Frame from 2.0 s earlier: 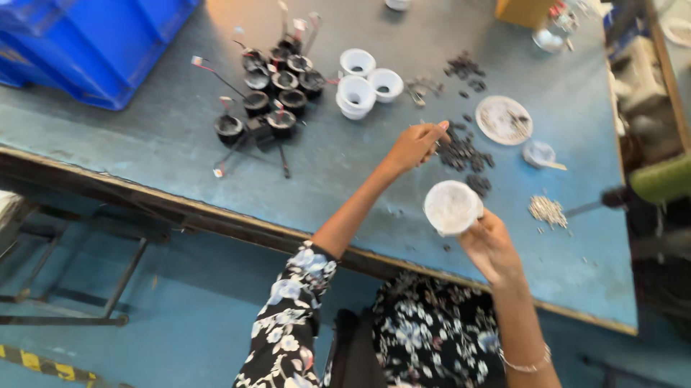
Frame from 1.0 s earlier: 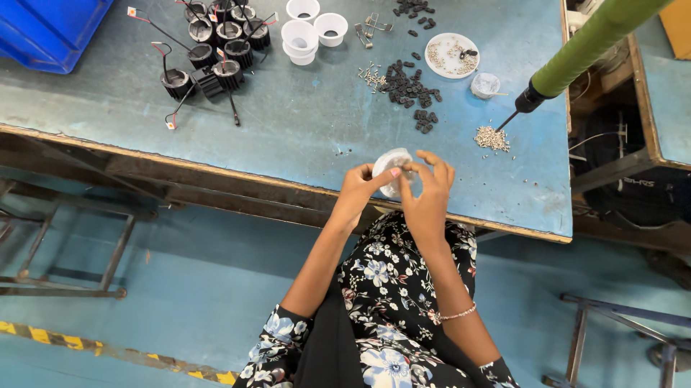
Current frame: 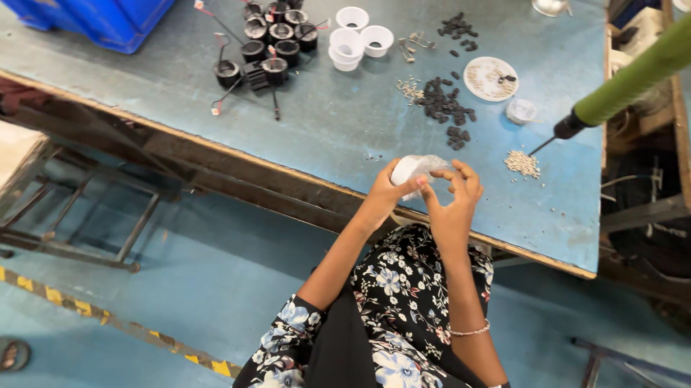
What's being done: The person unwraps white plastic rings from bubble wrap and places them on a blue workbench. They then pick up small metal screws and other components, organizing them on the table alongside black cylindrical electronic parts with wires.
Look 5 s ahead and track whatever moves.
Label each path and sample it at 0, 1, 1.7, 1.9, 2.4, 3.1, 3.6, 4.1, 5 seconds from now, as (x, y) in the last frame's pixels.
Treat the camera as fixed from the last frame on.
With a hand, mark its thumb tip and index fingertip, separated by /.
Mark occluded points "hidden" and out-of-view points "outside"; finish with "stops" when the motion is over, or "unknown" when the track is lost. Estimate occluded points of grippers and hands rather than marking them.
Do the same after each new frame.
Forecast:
white plastic ring: (408, 175) (381, 165) (388, 164) (392, 167) (403, 174) (458, 142) (415, 142) (422, 138) (401, 150)
clear bubble wrap: (424, 169) (399, 159) (408, 170) (412, 169) (422, 175) (360, 112) (392, 140) (401, 152) (367, 148)
left hand: (420, 179)/(419, 162) (403, 181)/(387, 148) (408, 175)/(389, 156) (412, 179)/(390, 162) (387, 163)/(398, 166) (329, 103)/(328, 104) (395, 136)/(397, 115) (405, 159)/(405, 132) (385, 151)/(383, 144)
right hand: (418, 187)/(428, 176) (412, 178)/(417, 174) (413, 189)/(411, 178) (414, 185)/(420, 164) (411, 173)/(421, 168) (461, 145)/(467, 151) (420, 141)/(427, 146) (428, 140)/(433, 143) (411, 145)/(416, 151)

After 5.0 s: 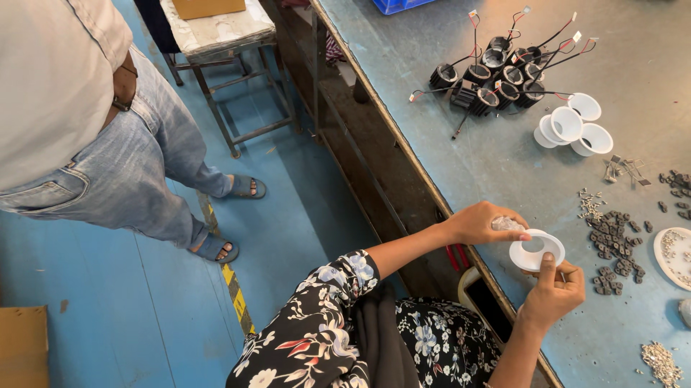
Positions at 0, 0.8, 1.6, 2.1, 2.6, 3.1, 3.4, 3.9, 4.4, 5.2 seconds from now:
white plastic ring: (537, 251) (529, 249) (525, 249) (528, 251) (525, 246) (535, 253) (545, 280) (563, 301) (557, 292) (553, 164)
clear bubble wrap: (505, 224) (500, 220) (495, 221) (497, 224) (495, 218) (503, 232) (504, 257) (510, 276) (510, 269) (465, 170)
left hand: (523, 241)/(522, 233) (517, 235)/(516, 232) (515, 235)/(513, 231) (518, 236)/(515, 234) (519, 225)/(512, 232) (515, 257)/(535, 232) (518, 285)/(551, 250) (533, 309)/(568, 267) (526, 295)/(558, 254) (476, 172)/(476, 163)
right hand: (550, 254)/(550, 263) (553, 257)/(545, 258) (549, 257)/(539, 257) (551, 260)/(542, 261) (556, 262)/(540, 260) (565, 269)/(547, 269) (581, 303)/(569, 294) (534, 314)/(595, 312) (559, 305)/(579, 301) (575, 159)/(576, 166)

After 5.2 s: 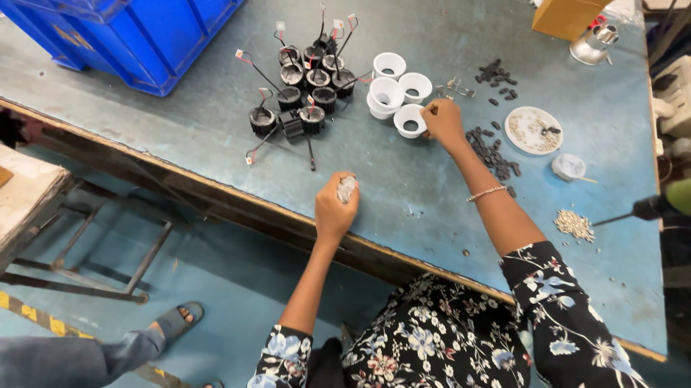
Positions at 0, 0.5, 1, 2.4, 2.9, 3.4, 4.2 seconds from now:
white plastic ring: (410, 121) (416, 119) (416, 119) (442, 41) hidden hidden hidden
clear bubble wrap: (347, 189) (346, 190) (348, 189) (452, 115) (469, 123) (470, 121) (472, 116)
white plastic ring: (385, 94) (388, 80) (434, 62) hidden hidden hidden hidden
white plastic ring: (381, 109) (381, 109) (381, 109) (381, 109) (381, 109) (381, 109) (411, 65)
white plastic ring: (389, 66) (389, 66) (389, 66) (389, 66) (389, 66) (389, 66) (415, 37)
white plastic ring: (415, 86) (415, 86) (415, 86) (435, 22) hidden hidden hidden
left hand: (356, 184)/(351, 176) (355, 184)/(350, 177) (356, 185)/(351, 179) (457, 117)/(457, 104) (475, 126)/(466, 118) (479, 123)/(461, 123) (474, 124)/(466, 110)
right hand: (423, 106)/(427, 110) (411, 92)/(402, 88) (433, 74)/(436, 72) (446, 43)/(447, 27) unknown

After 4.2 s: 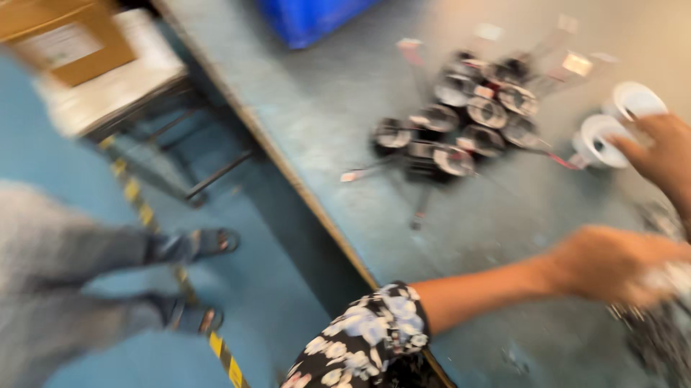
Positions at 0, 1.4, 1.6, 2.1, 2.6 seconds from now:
clear bubble wrap: (669, 278) (663, 266) (655, 265) (654, 251) (465, 332)
white plastic ring: (602, 141) outside outside stops
white plastic ring: (637, 105) hidden hidden outside hidden
left hand: (665, 290)/(664, 262) (667, 274)/(690, 251) (665, 274)/(681, 252) (664, 260)/(683, 243) (495, 336)/(492, 328)
right hand: (600, 133)/(614, 121) outside outside outside outside

